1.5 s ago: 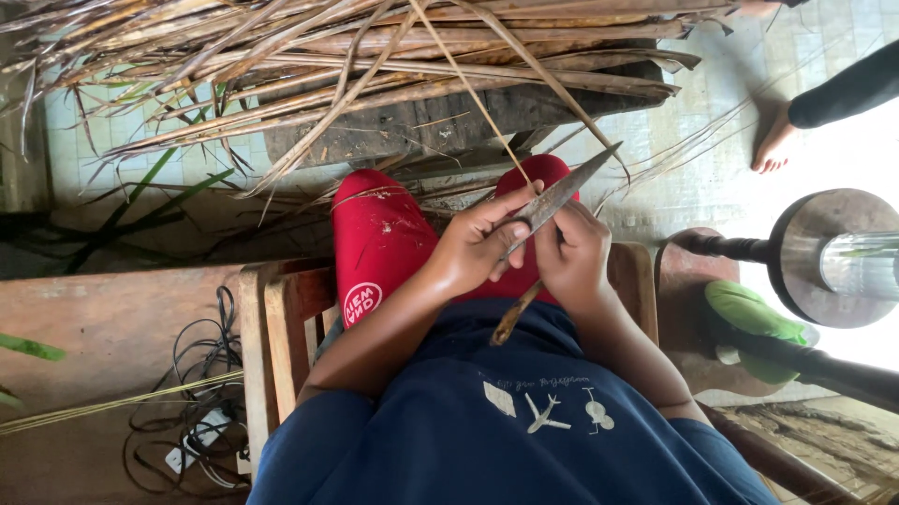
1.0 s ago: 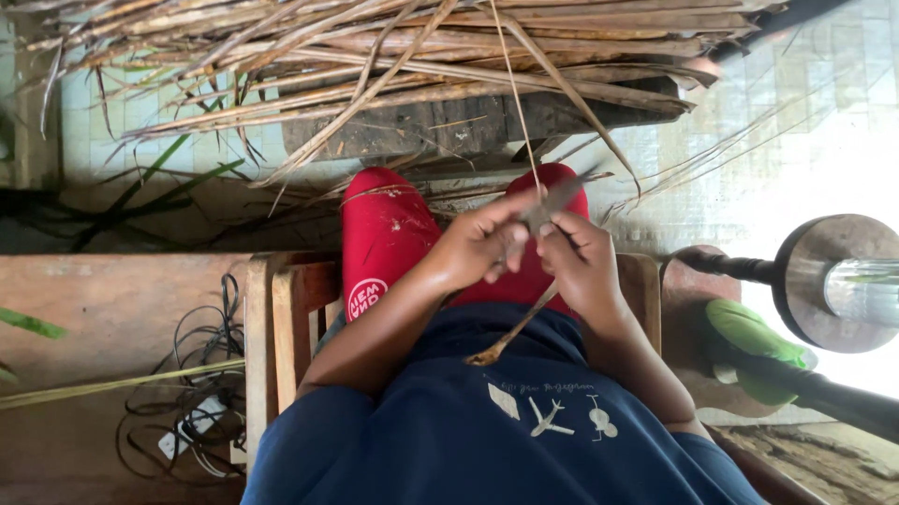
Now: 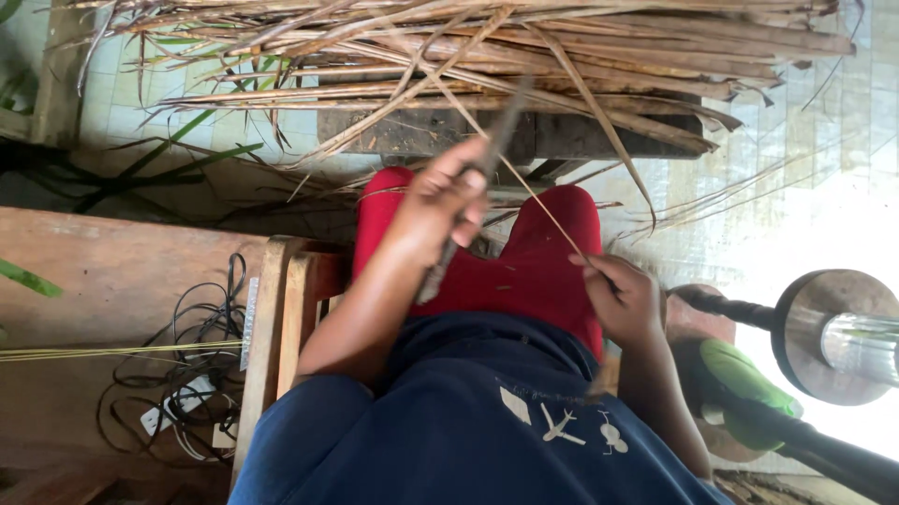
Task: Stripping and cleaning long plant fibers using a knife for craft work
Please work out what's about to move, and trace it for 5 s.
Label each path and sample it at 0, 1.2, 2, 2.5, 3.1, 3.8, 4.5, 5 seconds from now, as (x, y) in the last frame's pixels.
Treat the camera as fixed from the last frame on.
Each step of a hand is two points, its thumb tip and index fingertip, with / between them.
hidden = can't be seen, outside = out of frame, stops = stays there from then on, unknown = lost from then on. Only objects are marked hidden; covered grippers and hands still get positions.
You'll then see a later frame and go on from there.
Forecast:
pointed metal knife: (478, 182) (556, 273) stops
long thin palm leaf midrib: (513, 171) (574, 160) (497, 121) (503, 118) (506, 118) (508, 113) (513, 116) (517, 117)
left hand: (476, 175)/(485, 135) (532, 279)/(558, 248) (539, 278)/(571, 248) (539, 280)/(570, 251) stops
right hand: (587, 270)/(581, 260) (577, 259)/(570, 246) (573, 266)/(559, 277) (573, 267)/(558, 283) stops

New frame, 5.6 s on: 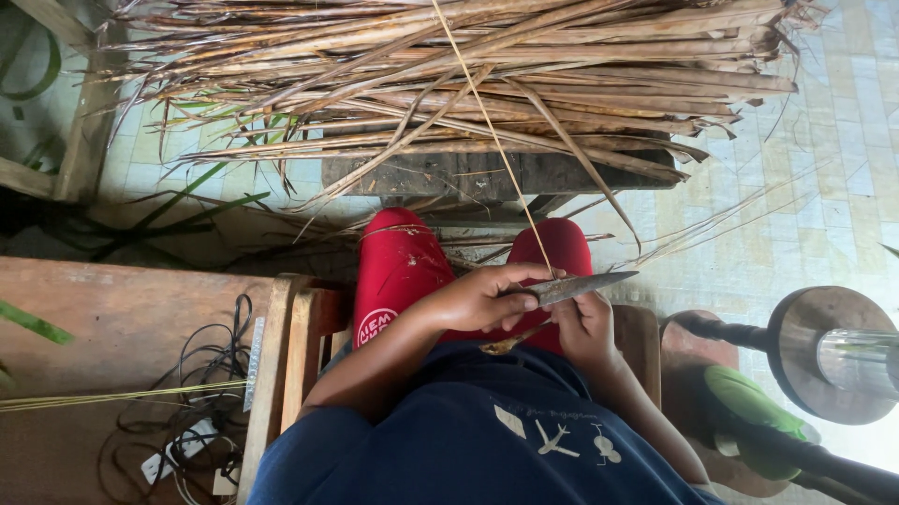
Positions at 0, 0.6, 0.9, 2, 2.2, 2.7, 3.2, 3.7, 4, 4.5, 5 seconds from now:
pointed metal knife: (549, 292) (549, 292) (548, 292) (549, 292) (551, 290) (552, 291) (552, 285) (546, 255) (556, 274) (536, 277) (529, 283)
long thin palm leaf midrib: (503, 157) (502, 158) (502, 158) (498, 156) (513, 155) (516, 157) (527, 166) (536, 180) (544, 182) (510, 191) (462, 178)
left hand: (532, 303)/(556, 277) (531, 302)/(555, 276) (532, 303)/(556, 277) (531, 302)/(555, 276) (535, 304)/(557, 277) (535, 302)/(558, 272) (536, 295)/(557, 256) (536, 269)/(552, 236) (541, 286)/(561, 252) (522, 286)/(551, 254) (509, 292)/(544, 263)
right hand: (557, 289)/(548, 306) (556, 288)/(547, 308) (555, 288)/(547, 307) (557, 290)/(548, 305) (557, 289)/(548, 307) (557, 291)/(547, 309) (565, 281)/(552, 292) (562, 282)/(546, 274) stops

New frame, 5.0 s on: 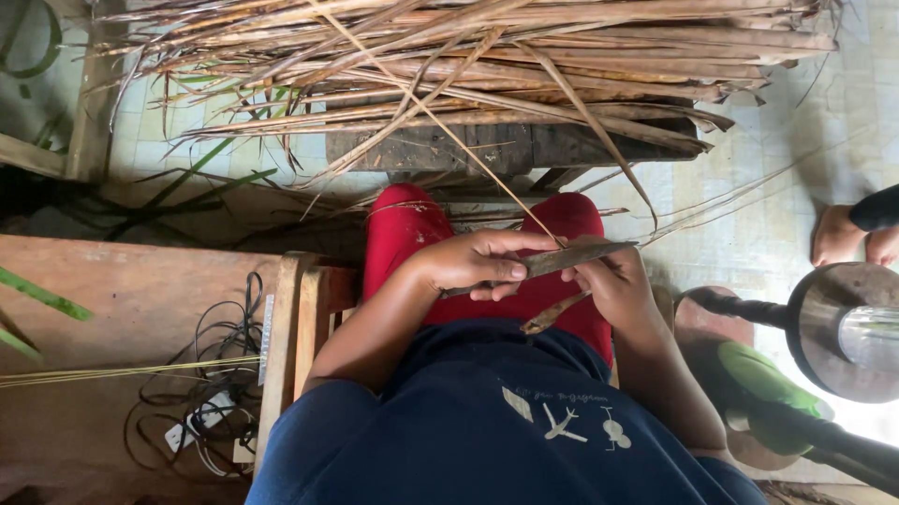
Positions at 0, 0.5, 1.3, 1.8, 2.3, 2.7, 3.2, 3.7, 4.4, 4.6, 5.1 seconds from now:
pointed metal knife: (541, 264) (543, 256) (535, 220) (529, 234) (479, 210) (372, 194) (346, 209) (446, 206) (541, 265) (541, 273) (542, 273)
long thin palm leaf midrib: (471, 154) (453, 151) (507, 148) (496, 151) (465, 151) (502, 138) (520, 205) (572, 109) (462, 134) (472, 137) (474, 135)
left hand: (520, 273)/(557, 243) (529, 265)/(556, 236) (533, 228)/(542, 188) (529, 241)/(542, 199) (480, 208)/(490, 166) (367, 170)/(364, 118) (334, 173)/(311, 143) (450, 211)/(448, 173) (525, 278)/(553, 240) (528, 283)/(556, 246) (527, 284)/(556, 248)
right hand: (572, 255)/(559, 262) (573, 246)/(561, 241) (572, 233)/(568, 223) (559, 232)/(556, 226) (579, 240)/(575, 229) (676, 222)/(671, 222) (677, 224)/(665, 219) (611, 216)/(603, 213) (556, 258)/(549, 258) (558, 265)/(552, 253) (559, 266)/(555, 252)

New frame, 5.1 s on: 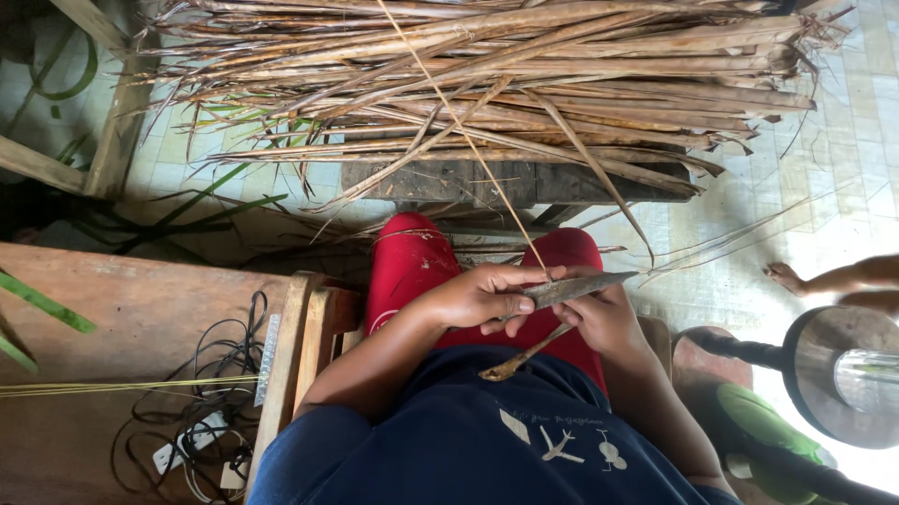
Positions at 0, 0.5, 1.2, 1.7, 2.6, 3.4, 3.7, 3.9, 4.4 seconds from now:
pointed metal knife: (545, 295) (542, 294) (543, 293) (543, 287) (545, 307) (530, 266) (537, 267) (540, 274) (534, 263)
long thin palm leaf midrib: (485, 166) (493, 162) (505, 160) (493, 155) (446, 168) (528, 172) (522, 166) (533, 171) (525, 168)
left hand: (530, 305)/(559, 272) (530, 303)/(558, 269) (533, 304)/(558, 270) (531, 299)/(556, 266) (534, 320)/(564, 288) (524, 274)/(545, 245) (527, 277)/(546, 242) (531, 284)/(552, 251) (528, 272)/(549, 238)
right hand: (560, 291)/(557, 277) (557, 289)/(553, 271) (556, 287)/(551, 274) (554, 283)/(544, 290) (564, 306)/(558, 307) (551, 280)/(542, 290) (552, 277)/(542, 280) (548, 279)/(538, 290) (556, 270)/(539, 278)

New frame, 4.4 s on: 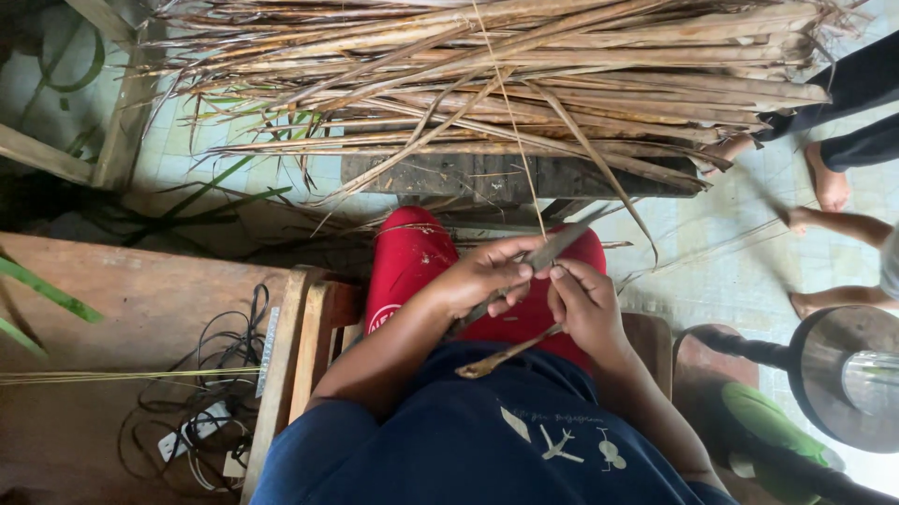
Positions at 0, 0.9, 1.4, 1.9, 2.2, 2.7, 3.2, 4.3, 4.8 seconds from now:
pointed metal knife: (534, 262) (512, 255) (511, 259) (404, 209) (356, 200) (418, 207) (540, 246) (429, 194) (428, 223)
long thin palm leaf midrib: (525, 166) (525, 179) (512, 174) (525, 185) (515, 174) (635, 308) (512, 136) (474, 167) (627, 277)
left hand: (527, 271)/(549, 237) (518, 253)/(539, 219) (520, 254)/(536, 222) (401, 184)/(401, 144) (343, 170)/(334, 131) (426, 201)/(412, 143) (537, 251)/(553, 208) (430, 197)/(436, 153) (427, 213)/(432, 164)
right hand: (556, 270)/(539, 278) (557, 289)/(545, 285) (558, 290)/(549, 283) (687, 275)/(675, 269) (720, 266)/(712, 261) (681, 274)/(665, 267) (588, 289)/(590, 281) (693, 276)/(693, 270) (665, 271)/(661, 273)

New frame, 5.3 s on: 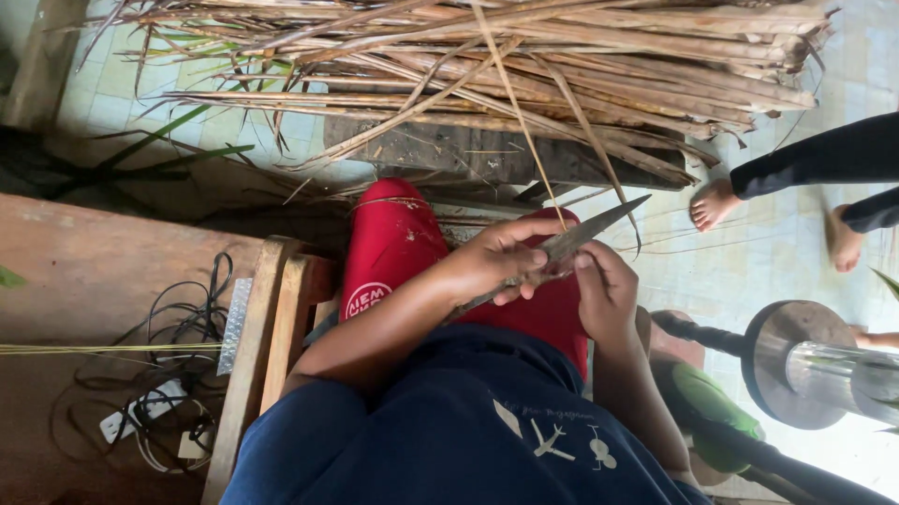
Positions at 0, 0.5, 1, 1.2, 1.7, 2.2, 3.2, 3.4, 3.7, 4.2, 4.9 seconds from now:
pointed metal knife: (551, 252) (527, 246) (536, 259) (528, 245) (526, 250) (510, 244) (445, 173) (390, 150) (292, 162) (560, 266) (544, 250)
long thin palm leaf midrib: (531, 144) (525, 155) (519, 157) (509, 158) (504, 154) (492, 153) (511, 176) (538, 162) (553, 159) (583, 153) (538, 157)
left hand: (545, 258)/(569, 223) (529, 248)/(553, 214) (533, 265)/(561, 230) (526, 251)/(552, 212) (523, 257)/(550, 222) (508, 244)/(531, 203) (446, 173)/(462, 130) (395, 138)/(398, 96) (275, 112)/(270, 71) (547, 273)/(575, 234) (544, 251)/(571, 217)
right hand: (585, 252)/(568, 250) (561, 250)/(553, 246) (560, 252)/(558, 247) (561, 252)/(560, 241) (563, 254)/(562, 246) (559, 262)/(561, 252) (616, 316)/(614, 330) (677, 307)/(669, 309) (754, 315)/(751, 309) (586, 255)/(584, 256) (577, 271)/(576, 266)

